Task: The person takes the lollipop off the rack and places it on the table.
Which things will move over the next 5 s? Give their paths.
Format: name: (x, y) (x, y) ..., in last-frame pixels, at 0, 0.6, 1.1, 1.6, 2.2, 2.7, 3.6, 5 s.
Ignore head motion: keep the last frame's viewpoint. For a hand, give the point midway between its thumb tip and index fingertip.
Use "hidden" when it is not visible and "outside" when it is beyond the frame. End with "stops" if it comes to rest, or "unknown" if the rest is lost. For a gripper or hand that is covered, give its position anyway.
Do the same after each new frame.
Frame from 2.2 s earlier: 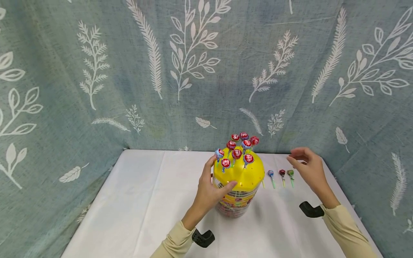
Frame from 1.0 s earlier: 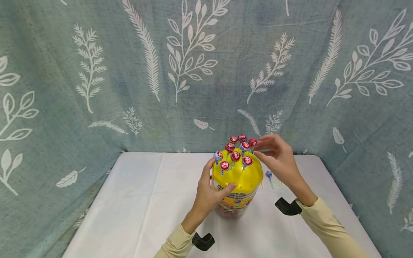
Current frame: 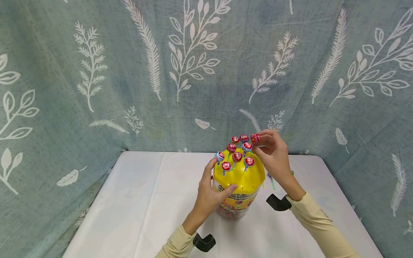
red lollipop: (255, 139) (271, 138) (281, 145) (292, 151) (301, 157) (303, 163) (302, 174) (302, 178)
right hand: (247, 141) (263, 140) (273, 146) (284, 152) (292, 158) (296, 164) (296, 177) (292, 160)

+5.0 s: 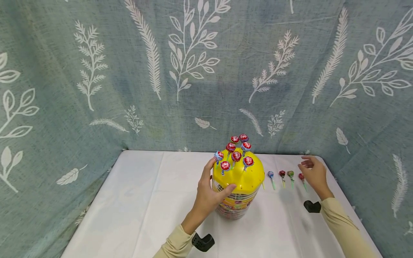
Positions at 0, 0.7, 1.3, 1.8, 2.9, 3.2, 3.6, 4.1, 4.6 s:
blue lollipop with red top: (248, 162) (248, 162) (248, 162) (248, 162) (258, 156) (268, 153) (282, 153) (296, 157) (305, 159)
right hand: (292, 160) (288, 152) (276, 152) (255, 160) (248, 157) (259, 155) (273, 156) (288, 159) (297, 161)

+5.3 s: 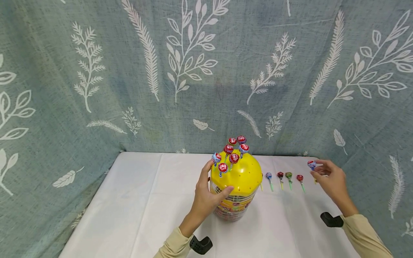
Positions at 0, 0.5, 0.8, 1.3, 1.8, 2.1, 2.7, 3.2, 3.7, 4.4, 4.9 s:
blue lollipop with red top: (312, 166) (313, 170) (313, 174) (312, 181) stops
right hand: (304, 166) (306, 170) (306, 174) (306, 182) (305, 185) (303, 178) (297, 161) (289, 154) (280, 152) (258, 153) (243, 153)

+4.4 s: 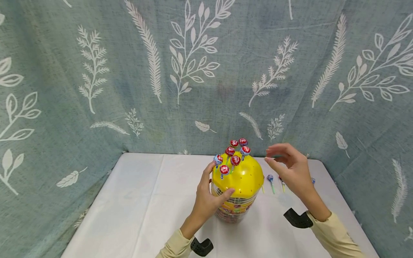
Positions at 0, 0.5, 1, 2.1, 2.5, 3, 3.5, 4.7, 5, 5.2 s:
blue lollipop with red top: (245, 150) (245, 150) (244, 151) (259, 149) (267, 156) (272, 168) (272, 179) (264, 200) stops
right hand: (260, 155) (245, 155) (237, 154) (251, 153) (260, 160) (264, 171) (264, 183) (258, 202) stops

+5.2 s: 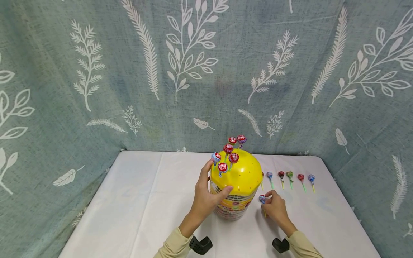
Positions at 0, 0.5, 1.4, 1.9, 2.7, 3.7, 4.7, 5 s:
purple lollipop with red top: (241, 139) (241, 139) (241, 139) (241, 139) (241, 139) (240, 139) (255, 142) (264, 146)
right hand: (256, 201) (257, 199) (261, 171) (261, 160) (243, 143) (231, 140) (246, 143) (254, 147)

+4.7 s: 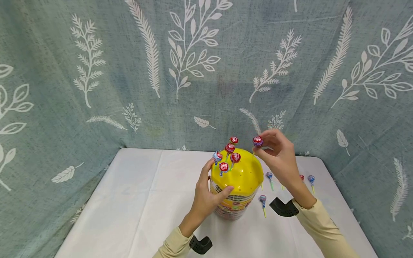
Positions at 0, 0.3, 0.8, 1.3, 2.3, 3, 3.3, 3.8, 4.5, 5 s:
purple lollipop with red top: (257, 142) (266, 146) (273, 157) (274, 171) (274, 190) (276, 197) (277, 199) (275, 201) stops
right hand: (248, 143) (256, 147) (263, 159) (266, 172) (265, 190) (268, 198) (269, 199) (268, 202) (269, 200) (266, 186)

